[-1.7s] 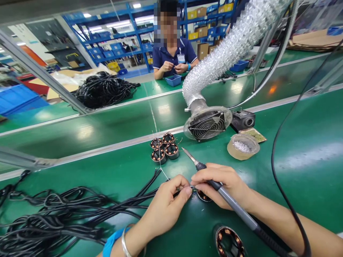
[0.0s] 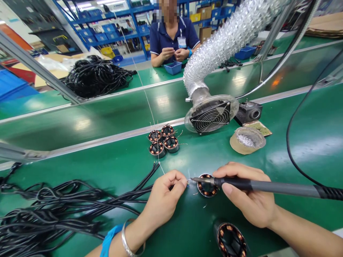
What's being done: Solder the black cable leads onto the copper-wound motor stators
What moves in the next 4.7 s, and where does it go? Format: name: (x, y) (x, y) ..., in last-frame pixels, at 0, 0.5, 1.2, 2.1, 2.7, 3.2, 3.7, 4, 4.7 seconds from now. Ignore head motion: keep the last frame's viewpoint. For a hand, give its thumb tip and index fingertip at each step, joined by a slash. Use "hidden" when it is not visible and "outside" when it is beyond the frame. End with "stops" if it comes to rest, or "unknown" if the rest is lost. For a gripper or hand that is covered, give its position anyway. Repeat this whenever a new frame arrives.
soldering iron: (257, 186) (256, 218) (257, 214) (259, 209) (238, 198) (226, 201) (225, 196) (230, 198) (227, 198)
black power cable: (171, 187) (172, 188) (172, 188) (172, 188) (177, 193) (179, 199) (189, 186) (178, 190) (192, 189)
thin solder wire: (154, 125) (154, 125) (153, 125) (154, 125) (156, 123) (161, 124) (148, 124) (151, 122) (153, 119)
left hand: (185, 179)/(184, 189) (186, 179)/(185, 189) (185, 180)/(185, 189) (186, 179)/(185, 188) (192, 184)/(190, 196) (189, 188)/(193, 192) (193, 184)/(187, 197) (194, 187)/(190, 196) (196, 181)/(188, 196)
right hand: (223, 182)/(216, 179) (225, 203)/(211, 196) (227, 201)/(213, 195) (228, 196)/(215, 187) (214, 182)/(204, 171) (205, 186)/(194, 182) (203, 183)/(191, 177) (203, 184)/(193, 182) (203, 187)/(193, 179)

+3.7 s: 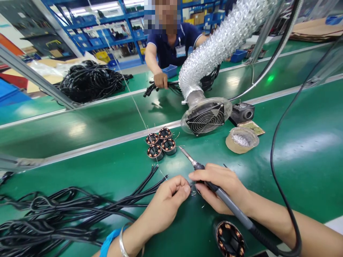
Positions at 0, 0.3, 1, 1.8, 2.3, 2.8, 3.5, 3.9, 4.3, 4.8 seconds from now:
soldering iron: (222, 195) (226, 197) (224, 197) (226, 194) (225, 198) (266, 194) (262, 195) (263, 221) (266, 221) (265, 216)
black power cable: (188, 187) (177, 191) (191, 190) (189, 187) (189, 185) (190, 182) stops
thin solder wire: (146, 127) (149, 125) (150, 122) (149, 121) (148, 121) (153, 119) stops
right hand: (200, 183)/(189, 178) (201, 184)/(191, 183) (201, 187)/(191, 180) (201, 187)/(195, 176) (205, 182)/(195, 180) (234, 187)/(227, 178) (232, 189)/(226, 184) (234, 207)/(226, 201) (238, 210)/(230, 203) (234, 202)/(227, 190)

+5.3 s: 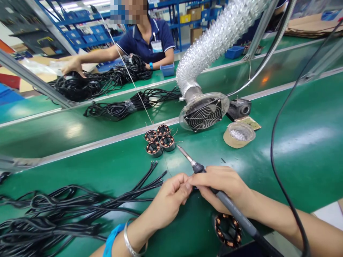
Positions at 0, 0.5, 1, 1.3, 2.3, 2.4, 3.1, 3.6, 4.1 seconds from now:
soldering iron: (221, 196) (221, 190) (218, 192) (223, 199) (224, 198) (227, 197) (224, 194) (270, 191) (264, 184)
thin solder wire: (148, 116) (147, 116) (146, 117) (159, 113) (150, 117) (151, 116) (151, 116) (155, 116) (157, 116)
left hand: (195, 180)/(187, 194) (194, 178)/(186, 192) (196, 182)/(189, 192) (196, 179)/(189, 187) (198, 181)/(191, 194) (199, 182)/(190, 193) (197, 176)/(185, 188) stops
right hand: (202, 182)/(190, 183) (202, 178)/(195, 176) (203, 176)/(194, 178) (208, 184)/(198, 188) (203, 187)/(199, 187) (203, 186)/(202, 186) (206, 181)/(199, 177) (241, 186)/(229, 177) (235, 181)/(227, 176)

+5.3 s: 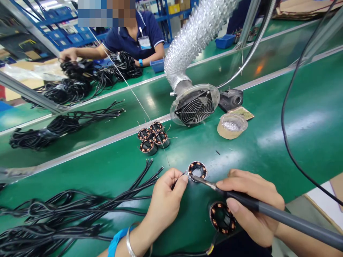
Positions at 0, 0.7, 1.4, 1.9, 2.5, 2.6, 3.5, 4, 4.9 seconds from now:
soldering iron: (258, 206) (266, 202) (262, 165) (211, 180) (228, 182) (238, 186) (255, 209) (260, 212) (272, 158)
thin solder wire: (147, 116) (145, 116) (146, 116) (139, 110) stops
right hand: (231, 199)/(220, 191) (237, 191)/(226, 179) (240, 151)/(235, 143) (197, 175)/(187, 171) (210, 174)/(200, 168) (218, 179)/(206, 167) (232, 204)/(218, 193) (236, 205)/(222, 194) (248, 147)/(245, 136)

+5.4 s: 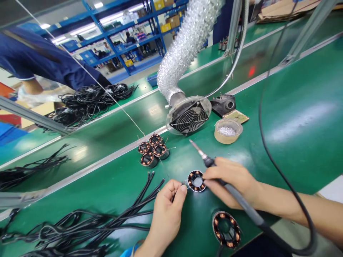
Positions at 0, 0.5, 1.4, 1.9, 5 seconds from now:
soldering iron: (230, 188) (209, 193) (210, 187) (212, 188) (149, 129)
copper-wound stator: (197, 181) (197, 186) (193, 186) (194, 186) (138, 128)
copper-wound stator: (226, 229) (226, 229) (226, 229) (226, 229) (145, 143)
black power cable: (183, 184) (181, 186) (179, 190) (177, 192) outside
left hand: (189, 184)/(183, 198) (186, 184)/(180, 199) (186, 186)/(183, 194) (189, 186)/(187, 193) outside
right hand: (211, 178)/(205, 180) (200, 187)/(191, 190) (197, 182)/(190, 185) (198, 182)/(192, 187) (139, 135)/(130, 130)

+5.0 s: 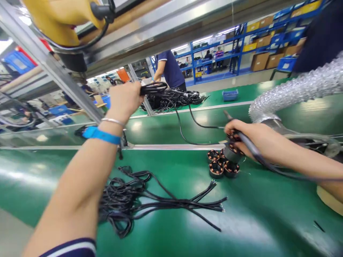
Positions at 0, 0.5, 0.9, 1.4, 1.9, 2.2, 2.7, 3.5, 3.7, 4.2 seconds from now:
soldering iron: (248, 143) (227, 123) (217, 115) (318, 231) outside outside outside outside outside (335, 255)
copper-wound stator: (234, 137) (226, 125) stops
copper-wound stator: (233, 152) (233, 141) (233, 133) (234, 123) stops
black power cable: (153, 89) (177, 120) stops
copper-wound stator: (232, 169) (232, 169) (232, 169) (228, 167) (238, 189) (242, 194) (266, 230) (269, 231) stops
copper-wound stator: (217, 169) (217, 169) (217, 169) (223, 171) (231, 173) (230, 178) stops
thin solder wire: hidden (170, 132) (164, 116) (242, 133) stops
left hand: (146, 91)/(135, 91) (167, 131)/(165, 129) (164, 130)/(162, 128) (229, 163)/(216, 165) (237, 182)/(229, 175) (238, 186)/(226, 187) (263, 224)/(249, 204) (263, 223)/(254, 224) stops
right hand: (233, 143)/(225, 135) (219, 121)/(221, 118) (216, 117)/(212, 110) (311, 221)/(296, 223) outside outside (330, 232)/(312, 225) (298, 236)/(289, 219) (297, 235)/(289, 218) (293, 230)/(287, 216)

